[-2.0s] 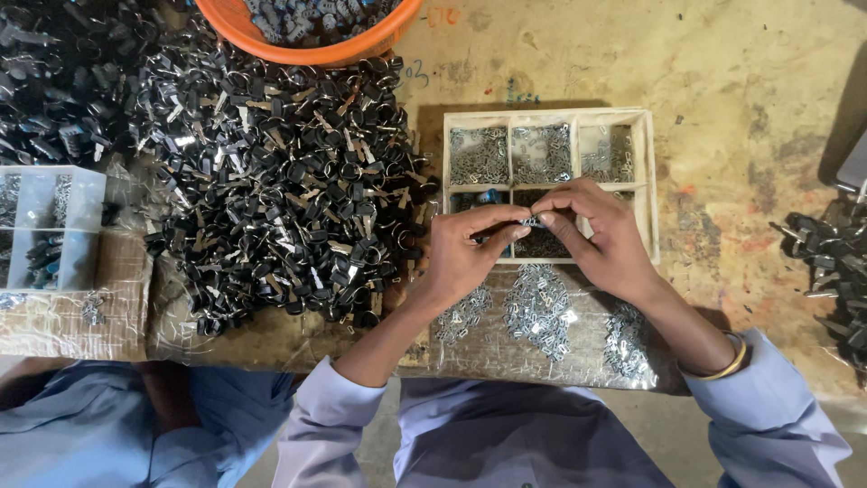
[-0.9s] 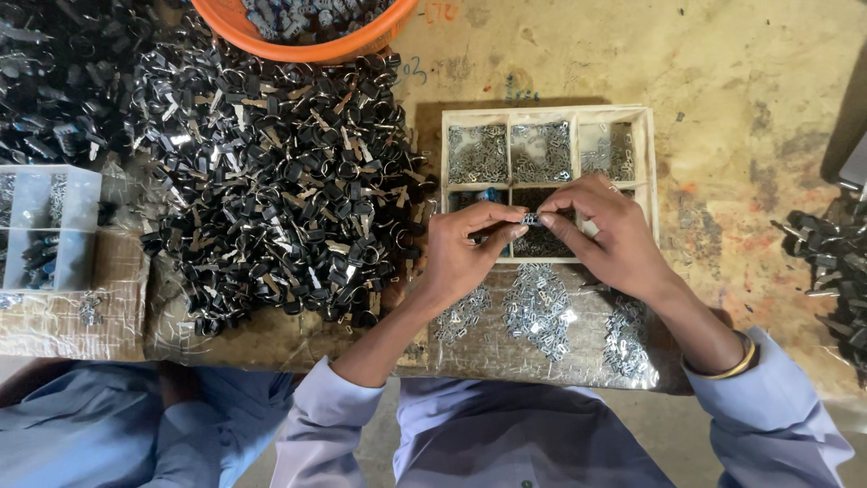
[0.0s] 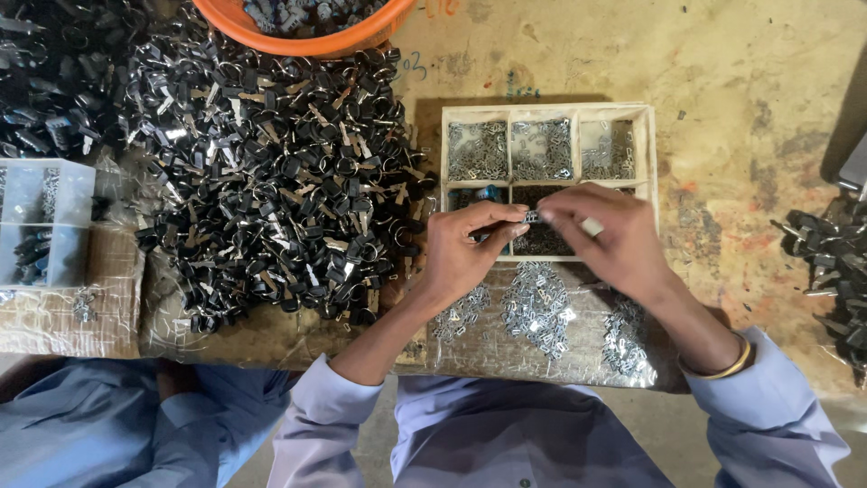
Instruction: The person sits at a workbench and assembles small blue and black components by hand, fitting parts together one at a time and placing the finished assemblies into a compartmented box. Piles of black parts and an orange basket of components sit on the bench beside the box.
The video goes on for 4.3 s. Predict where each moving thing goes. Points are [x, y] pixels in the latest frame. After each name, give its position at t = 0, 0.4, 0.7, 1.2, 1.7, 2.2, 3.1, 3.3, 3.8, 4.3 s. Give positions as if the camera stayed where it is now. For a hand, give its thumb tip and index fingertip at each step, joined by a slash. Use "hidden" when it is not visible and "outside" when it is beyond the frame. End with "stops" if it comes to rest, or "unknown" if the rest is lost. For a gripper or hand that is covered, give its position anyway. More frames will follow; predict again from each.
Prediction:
blue-tipped metal lock cylinder: [532, 217] [532, 218] [530, 217] [532, 214] [507, 234] [494, 384] [513, 371] [517, 373] [526, 384] [503, 368]
left hand: [519, 227]/[522, 212] [521, 228]/[525, 215] [519, 230]/[521, 214] [518, 225]/[520, 212] [494, 245]/[493, 227] [488, 394]/[480, 372] [505, 384]/[500, 366] [506, 384]/[503, 366] [510, 394]/[512, 380] [495, 385]/[491, 365]
right hand: [552, 217]/[545, 204] [552, 231]/[548, 214] [550, 233]/[543, 214] [577, 229]/[574, 213] [615, 299]/[622, 290] [570, 398]/[588, 348] [540, 384]/[533, 366] [534, 384]/[530, 362] [548, 407]/[540, 387] [562, 404]/[567, 392]

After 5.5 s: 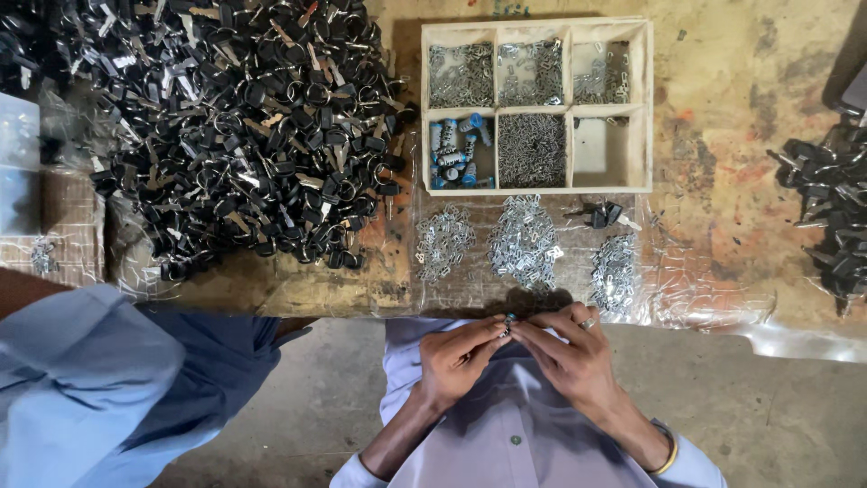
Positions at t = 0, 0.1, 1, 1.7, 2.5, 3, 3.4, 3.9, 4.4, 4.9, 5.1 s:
right hand: [523, 338]/[519, 322] [530, 338]/[522, 318] [516, 328]/[525, 319] [539, 336]/[541, 322] [522, 340]/[523, 327] [567, 324]/[591, 297] [561, 337]/[565, 312] [531, 335]/[520, 317] [520, 341]/[522, 329] [558, 329]/[577, 301] [557, 328]/[564, 306]

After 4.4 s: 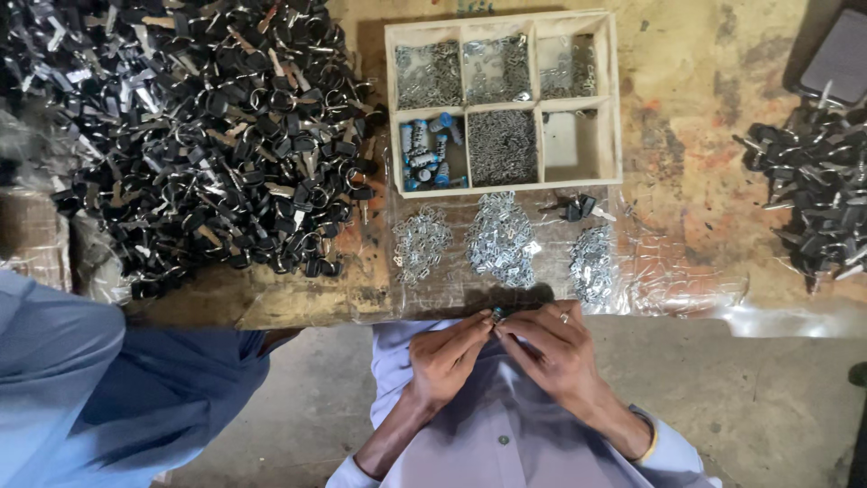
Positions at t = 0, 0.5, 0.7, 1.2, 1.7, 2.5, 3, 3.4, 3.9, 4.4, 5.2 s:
blue-tipped metal lock cylinder: [496, 316] [487, 315] [483, 315] [483, 314] [487, 312] [498, 339] [487, 311] [488, 306] [491, 320] hidden hidden
black-headed keys on a ring: [578, 207] [578, 207] [578, 207] [578, 207] [578, 207] [578, 207] [636, 241] [549, 296] [535, 317] hidden hidden
left hand: [483, 334]/[486, 322] [481, 331]/[475, 314] [479, 332]/[472, 314] [479, 331]/[472, 313] [485, 328]/[477, 311] [495, 345]/[501, 333] [479, 316]/[478, 303] [480, 313]/[479, 299] [477, 320]/[477, 310] [505, 346]/[491, 325] [432, 156]/[433, 139]
right hand: [506, 336]/[507, 325] [543, 322]/[560, 293] [542, 322]/[547, 299] [553, 323]/[573, 288] [519, 329]/[515, 316] [505, 352]/[514, 335] [619, 251]/[637, 232] [533, 307]/[527, 287] [506, 324]/[503, 307] [650, 205]/[627, 217] [827, 209]/[832, 210]

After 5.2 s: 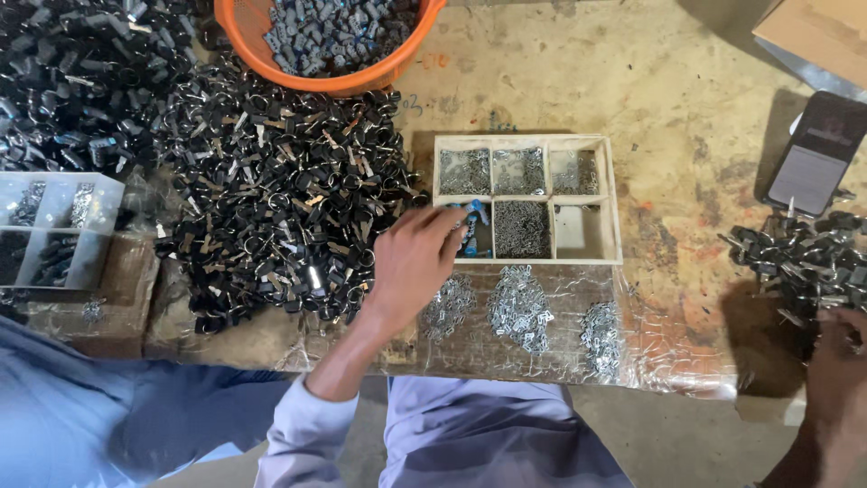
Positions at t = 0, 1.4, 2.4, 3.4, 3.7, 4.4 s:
blue-tipped metal lock cylinder: hidden [491, 222] [511, 232] [513, 233] [509, 238] [511, 243]
left hand: [460, 230]/[462, 217] [502, 232]/[501, 215] [506, 244]/[507, 223] [507, 247]/[506, 228] stops
right hand: [823, 307]/[829, 309] [582, 282]/[581, 270] [532, 224]/[536, 215] [532, 234]/[528, 219] [528, 237]/[519, 225] [524, 241]/[519, 228]

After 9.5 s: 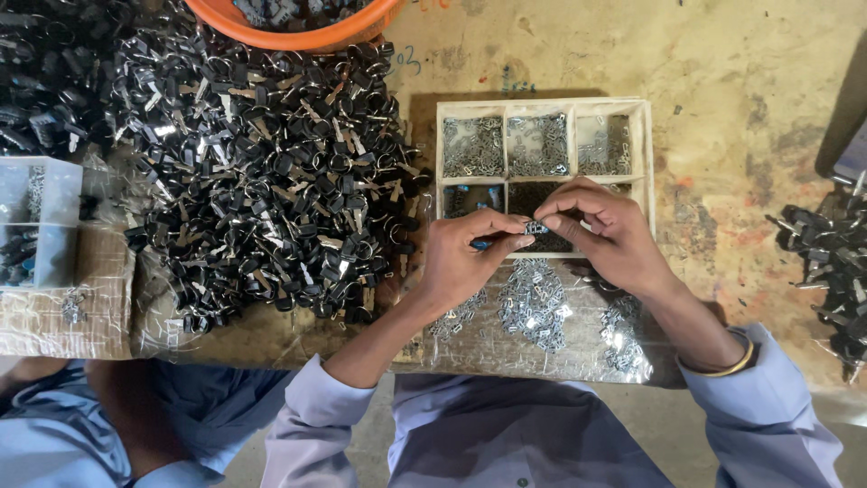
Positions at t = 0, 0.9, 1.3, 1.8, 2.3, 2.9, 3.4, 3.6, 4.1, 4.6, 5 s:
blue-tipped metal lock cylinder: [535, 228] [529, 228] [532, 228] [527, 230] [534, 226] [534, 223] [532, 220] [530, 218] [498, 330] [494, 414] [496, 370]
left hand: [522, 238]/[519, 226] [522, 237]/[519, 225] [517, 237]/[519, 227] [517, 238]/[518, 226] [519, 238]/[518, 226] [521, 236]/[518, 224] [519, 234]/[518, 222] [520, 231]/[518, 218] [493, 342]/[486, 334] [492, 422]/[479, 412] [491, 381]/[487, 362]
right hand: [549, 224]/[541, 216] [545, 228]/[532, 216] [545, 230]/[539, 215] [539, 235]/[534, 220] [551, 223]/[549, 214] [546, 217]/[545, 210] [601, 207]/[591, 183] [618, 274]/[618, 262] [606, 291]/[623, 289] [497, 381]/[490, 340] [554, 363]/[553, 354]

